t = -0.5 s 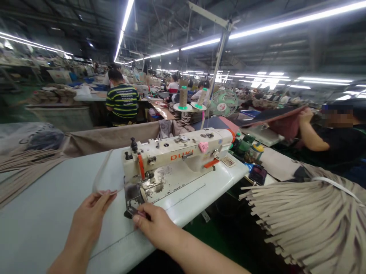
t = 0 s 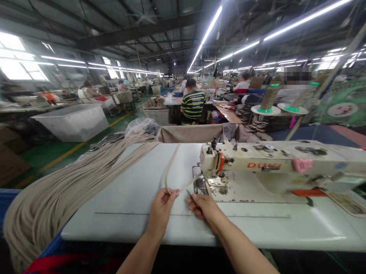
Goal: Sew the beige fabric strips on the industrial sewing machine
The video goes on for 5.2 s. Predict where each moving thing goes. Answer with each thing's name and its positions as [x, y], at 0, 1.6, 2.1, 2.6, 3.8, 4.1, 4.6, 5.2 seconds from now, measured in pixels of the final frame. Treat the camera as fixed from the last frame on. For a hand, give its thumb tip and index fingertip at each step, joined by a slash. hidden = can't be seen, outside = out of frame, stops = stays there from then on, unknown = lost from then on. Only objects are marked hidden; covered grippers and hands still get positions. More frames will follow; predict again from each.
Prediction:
metal thread snips: [191, 197] hidden hidden [211, 214] [243, 209] [241, 212] stops
beige fabric strip: [169, 165] [99, 183] hidden hidden hidden hidden hidden hidden
beige fabric strip: [192, 183] hidden hidden [206, 183] [207, 216] [205, 216] [205, 214] [205, 204]
left hand: [176, 192]/[175, 193] [17, 247]/[21, 250] unknown

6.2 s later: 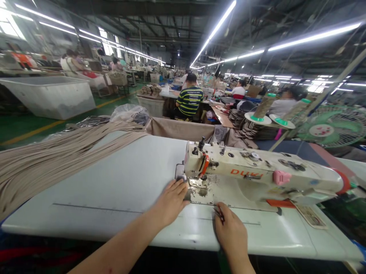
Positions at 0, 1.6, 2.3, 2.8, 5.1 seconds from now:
metal thread snips: [220, 214] [220, 214] [219, 215] [218, 214] outside
beige fabric strip: [186, 177] [182, 152] [174, 155] [172, 158] hidden
left hand: [189, 201]/[189, 186] [189, 175]/[194, 172] [183, 181]/[184, 182] [184, 188]/[185, 190] unknown
right hand: [221, 215]/[217, 204] [222, 215]/[218, 205] [221, 215]/[218, 206] [221, 216]/[217, 206] outside

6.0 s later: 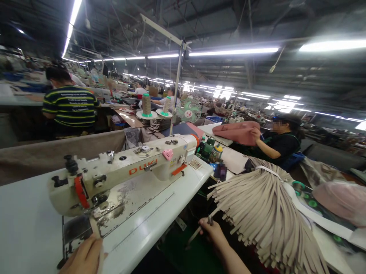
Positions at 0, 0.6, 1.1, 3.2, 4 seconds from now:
metal thread snips: [210, 221] [214, 202] [210, 195] hidden hidden
beige fabric strip: hidden [101, 245] [100, 248] [62, 186] [70, 180]
beige fabric strip: [206, 221] [203, 206] [202, 193] hidden [129, 222]
right hand: [199, 217]/[202, 220] [208, 196]/[204, 201] [200, 189]/[197, 194] unknown

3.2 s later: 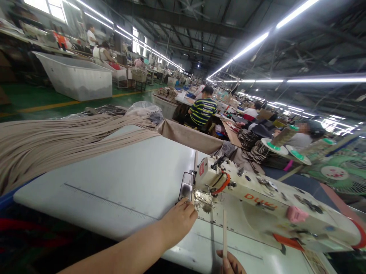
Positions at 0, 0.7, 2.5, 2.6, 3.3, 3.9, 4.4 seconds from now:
metal thread snips: hidden hidden [195, 224] [195, 224] [192, 221] [175, 205] [180, 211]
beige fabric strip: [195, 164] [198, 164] [197, 161] [195, 161] [182, 159] [168, 164] [160, 168]
beige fabric strip: hidden [221, 239] [194, 206] [194, 206] [198, 204] stops
left hand: [192, 215]/[195, 214] [186, 203]/[194, 204] [193, 178]/[199, 173] unknown

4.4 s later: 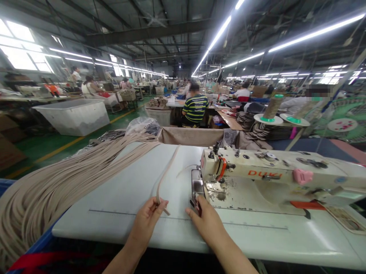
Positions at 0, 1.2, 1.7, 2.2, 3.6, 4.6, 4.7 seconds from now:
metal thread snips: [194, 205] hidden hidden [206, 228] [208, 230] [232, 222] [233, 223]
beige fabric strip: [188, 168] hidden [207, 194] [208, 197] [209, 200] [208, 194] [206, 191]

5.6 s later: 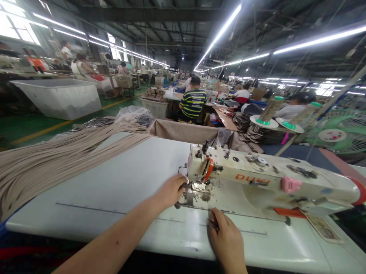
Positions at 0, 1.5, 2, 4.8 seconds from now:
metal thread snips: [213, 222] [213, 224] [213, 226] outside
beige fabric strip: [188, 180] [179, 159] [182, 166] hidden
left hand: [185, 188]/[190, 182] [186, 189]/[186, 190] [187, 198]/[189, 199] unknown
right hand: [216, 222]/[212, 210] [216, 220]/[212, 211] [217, 227]/[211, 217] outside

